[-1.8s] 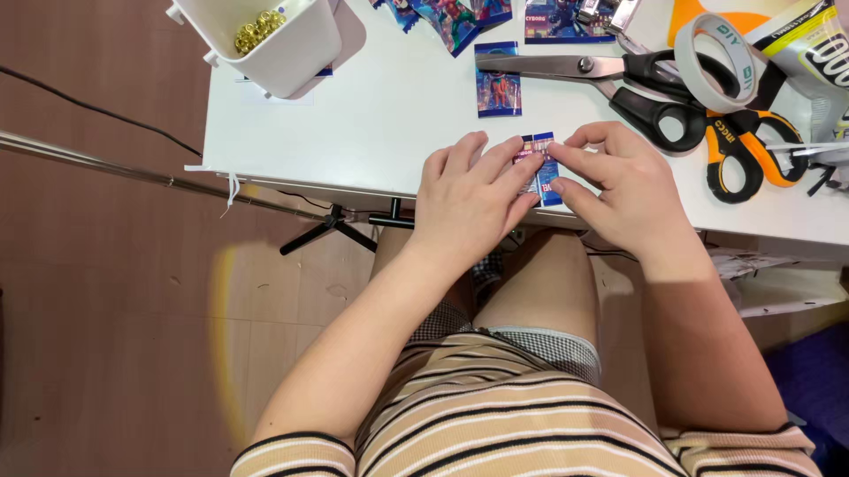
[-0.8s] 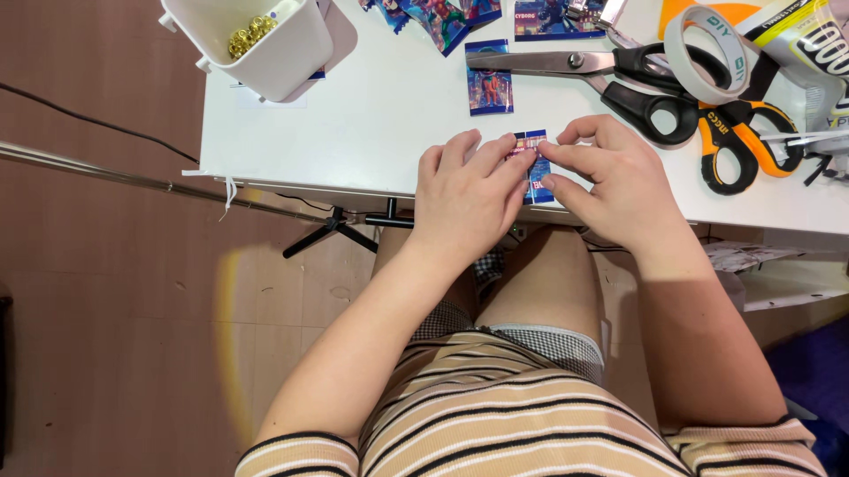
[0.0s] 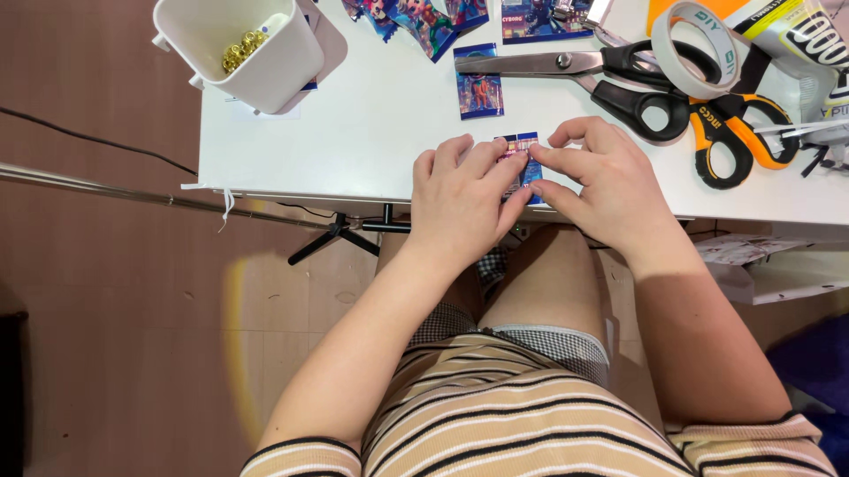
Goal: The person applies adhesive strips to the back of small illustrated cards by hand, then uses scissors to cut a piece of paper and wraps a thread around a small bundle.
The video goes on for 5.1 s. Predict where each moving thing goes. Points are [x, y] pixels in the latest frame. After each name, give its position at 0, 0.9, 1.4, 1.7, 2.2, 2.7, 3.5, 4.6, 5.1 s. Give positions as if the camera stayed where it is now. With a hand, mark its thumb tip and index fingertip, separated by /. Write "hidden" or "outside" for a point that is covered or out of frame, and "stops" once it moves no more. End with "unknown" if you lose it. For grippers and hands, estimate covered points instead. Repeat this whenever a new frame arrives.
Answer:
blue wrapper with dark-haired heroine: [523, 167] [519, 167] [521, 169] [521, 169] [521, 171] [518, 169] [517, 178] [447, 96] [434, 100]
left hand: [526, 190]/[521, 159] [525, 192]/[520, 163] [525, 194]/[519, 164] [525, 193]/[519, 161] [526, 192]/[518, 161] [524, 194]/[518, 163] [537, 214]/[520, 159] [451, 99]/[430, 69] [435, 97]/[417, 73]
right hand: [538, 182]/[531, 149] [548, 146]/[550, 141] [547, 128]/[559, 135] [549, 165]/[561, 163] [552, 208]/[567, 202] [540, 149]/[557, 158] [551, 200]/[571, 203] [541, 70]/[540, 46] [544, 69]/[543, 45]

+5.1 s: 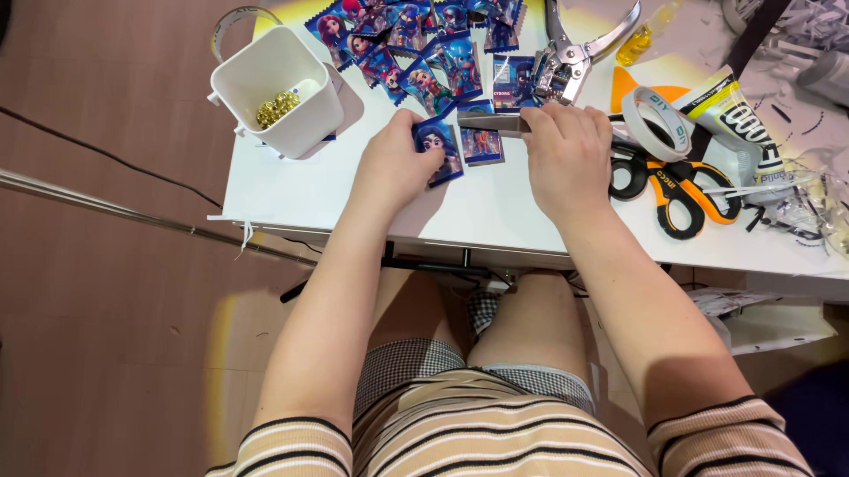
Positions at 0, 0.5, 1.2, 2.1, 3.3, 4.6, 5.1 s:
blue wrapper with dark-haired heroine: [439, 152] [475, 155] stops
blue Cyborg wrapper: [517, 81] [517, 81] [517, 81] [508, 80] [500, 213] [505, 296] [498, 305]
left hand: [438, 150]/[423, 130] [476, 156]/[473, 133] [472, 163]/[479, 154] [440, 146]/[445, 122] [447, 190]/[464, 168] [494, 279]/[500, 254] [505, 291]/[501, 276]
right hand: [529, 132]/[528, 113] [524, 134]/[523, 116] [527, 131]/[526, 114] [510, 114]/[509, 89] [529, 206]/[546, 160] [527, 290]/[531, 267] [520, 291]/[523, 285]

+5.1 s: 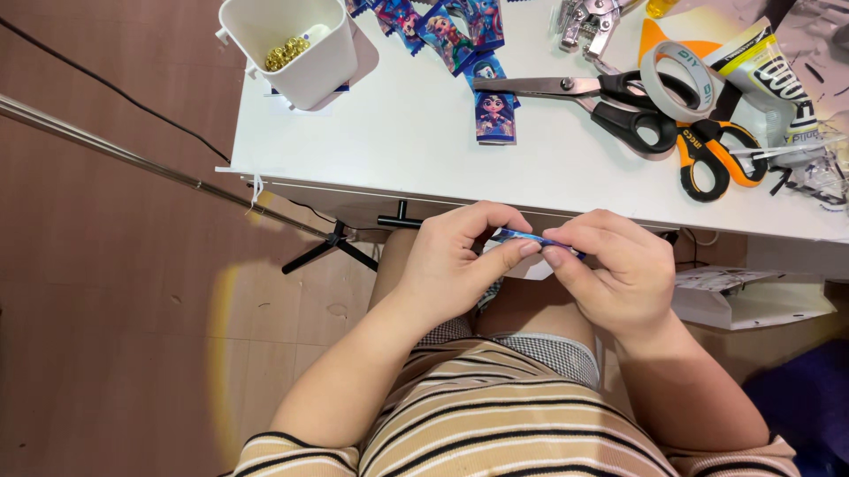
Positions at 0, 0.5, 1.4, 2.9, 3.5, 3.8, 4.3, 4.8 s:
blue Cyborg wrapper: [533, 248] [533, 249] [541, 233] [563, 183] [563, 183] [573, 187] [572, 192] [565, 181]
left hand: [533, 242]/[528, 226] [525, 244]/[522, 234] [542, 220]/[544, 211] [557, 188]/[558, 183] [563, 190]/[556, 185] [579, 179]/[574, 179] [568, 169]/[556, 161] [544, 189]/[543, 174]
right hand: [546, 244]/[548, 238] [556, 248]/[560, 242] [574, 231]/[570, 213] [564, 147]/[579, 153] [593, 211]/[614, 219] [595, 220]/[604, 217] [586, 212]/[593, 208] [584, 180]/[594, 169]

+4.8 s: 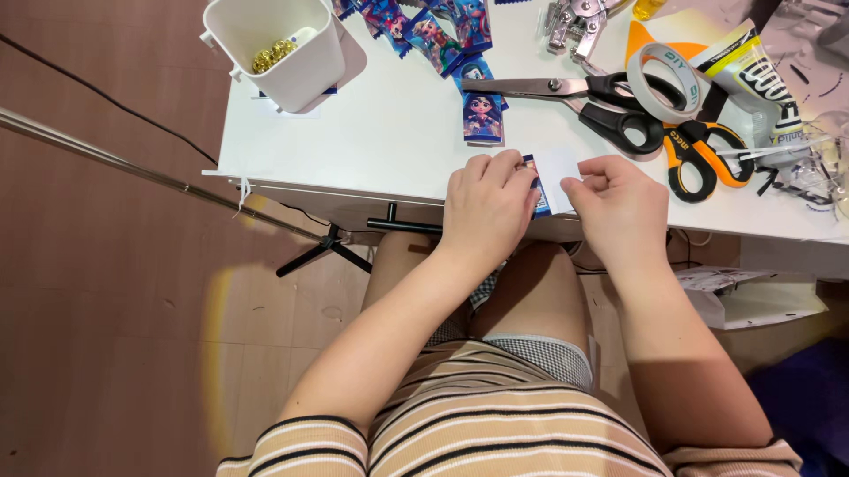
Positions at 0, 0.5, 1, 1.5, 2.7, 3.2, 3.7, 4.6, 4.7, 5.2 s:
blue Cyborg wrapper: [552, 183] [545, 178] [541, 179] [543, 179] [542, 178] [546, 177] [544, 177] [542, 179] [543, 183] [471, 106]
left hand: [531, 190]/[531, 176] [538, 200]/[535, 178] [539, 201]/[533, 171] [538, 199]/[539, 170] [546, 198]/[542, 171] [557, 197]/[542, 171] [554, 199]/[540, 176] [533, 202]/[540, 172] [528, 197]/[541, 173] [472, 128]/[445, 74]
right hand: [572, 182]/[581, 170] [573, 186]/[570, 163] [548, 186]/[550, 162] [557, 185]/[551, 167] [555, 178]/[547, 159] [565, 173]/[564, 165] [557, 147]/[567, 151] [571, 228]/[593, 223] [569, 233]/[587, 224] [543, 105]/[541, 70]

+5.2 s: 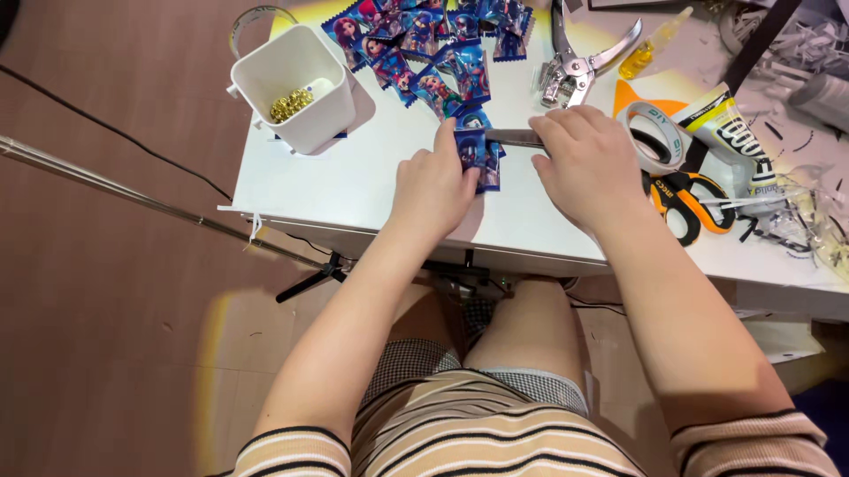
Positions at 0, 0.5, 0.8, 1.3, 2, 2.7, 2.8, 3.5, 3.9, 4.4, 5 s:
blue Cyborg wrapper: [472, 154] [482, 162] [492, 147] [511, 126] stops
black-handled scissors: [562, 140] [558, 125] [563, 133] [567, 135] [587, 137] stops
white tub with gold beads: [295, 91] [295, 91] [295, 91] [295, 91] [295, 91] [278, 83] [274, 81] [262, 88] [274, 94] stops
blue card with green Hulk figure: hidden hidden hidden hidden hidden [334, 133] [340, 124] [382, 178] [396, 208] [408, 190] [449, 147]
blue card with red-caped Thor: hidden hidden hidden hidden hidden hidden hidden hidden hidden [408, 226] [417, 211]
left hand: [473, 173]/[449, 124] [478, 179]/[472, 150] [495, 174]/[489, 143] [504, 140]/[510, 141] [323, 140]/[266, 90] [269, 116]/[248, 114] [258, 114]/[241, 116] [271, 119]/[250, 118] [331, 172]/[279, 130] [403, 244]/[390, 205] [404, 241]/[403, 221]
right hand: [539, 153]/[537, 122] [542, 127]/[541, 109] [547, 130]/[545, 114] [556, 132]/[544, 118] [452, 178]/[448, 171] [334, 171]/[330, 135] [332, 175]/[325, 131] [382, 241]/[376, 199] [406, 239]/[399, 223] [435, 207]/[425, 184] [462, 183]/[457, 176]

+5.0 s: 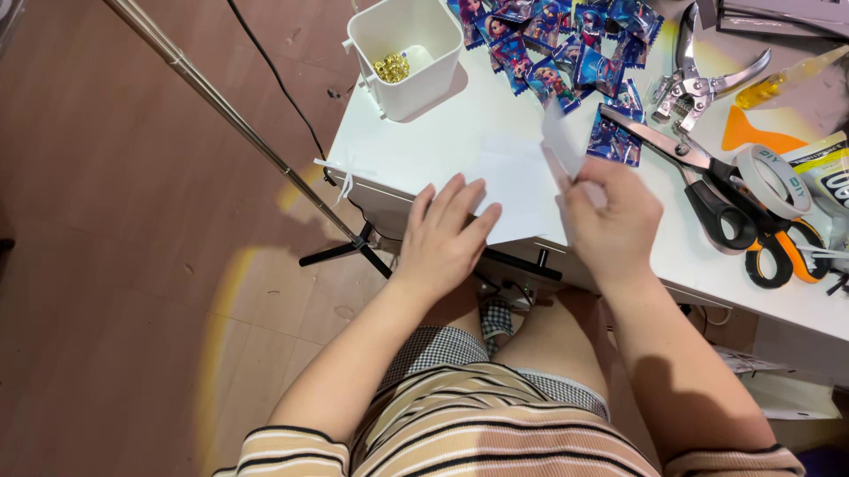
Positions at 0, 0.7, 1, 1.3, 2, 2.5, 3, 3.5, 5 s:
white tub with gold beads: [406, 56] [408, 51] [413, 40] [418, 63] [420, 70] stops
blue card with green Hulk figure: [560, 143] [442, 129] [436, 120] stops
blue card with red-caped Thor: [515, 201] [521, 227] [521, 227] [521, 227] [565, 227] [641, 263] [650, 290] [625, 302] [626, 266]
blue card with dark green figure: hidden hidden hidden hidden [545, 233] [559, 249] [514, 282] [544, 347] [544, 318]
left hand: [492, 229]/[498, 208] [402, 94]/[383, 52] [404, 66]/[391, 67] [415, 99]/[405, 105] [545, 237]/[551, 223] [534, 236]/[547, 243] [514, 260]/[536, 234] [598, 303]/[600, 301] [598, 253]/[606, 240]
right hand: [570, 182]/[570, 174] [471, 150]/[454, 144] [463, 159]/[445, 132] [483, 137]/[462, 124] [643, 209]/[634, 187] [682, 263]/[693, 247] [704, 294]/[715, 265] [671, 299]/[691, 266] [648, 249]/[635, 266]

